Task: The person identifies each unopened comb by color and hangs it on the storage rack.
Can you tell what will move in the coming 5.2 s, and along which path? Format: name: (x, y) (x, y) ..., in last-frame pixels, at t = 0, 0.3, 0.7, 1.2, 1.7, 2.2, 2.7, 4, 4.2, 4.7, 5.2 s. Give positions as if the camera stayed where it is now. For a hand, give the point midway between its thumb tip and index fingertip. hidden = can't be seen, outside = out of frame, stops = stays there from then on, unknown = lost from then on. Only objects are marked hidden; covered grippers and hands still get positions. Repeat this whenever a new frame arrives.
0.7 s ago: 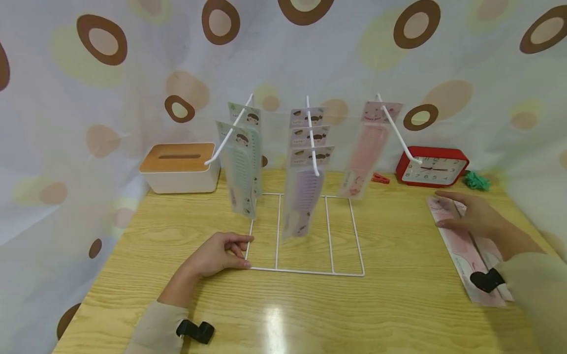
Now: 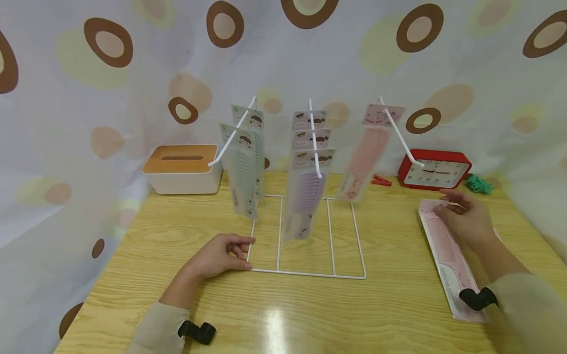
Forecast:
pink packaged comb: (448, 256) (451, 251) (449, 250) (436, 235) (415, 229) (405, 220) (388, 183) (373, 172) stops
right hand: (435, 198) (455, 188) (468, 181) (466, 181) (451, 159) (432, 157) (411, 130) (457, 159) (461, 175) (468, 202) (459, 213)

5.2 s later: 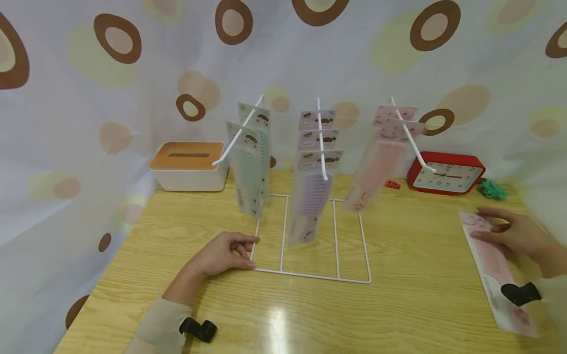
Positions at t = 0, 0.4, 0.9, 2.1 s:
pink packaged comb: (495, 267) (480, 279) (477, 273) hidden
right hand: (471, 218) (467, 219) (481, 200) (473, 173)

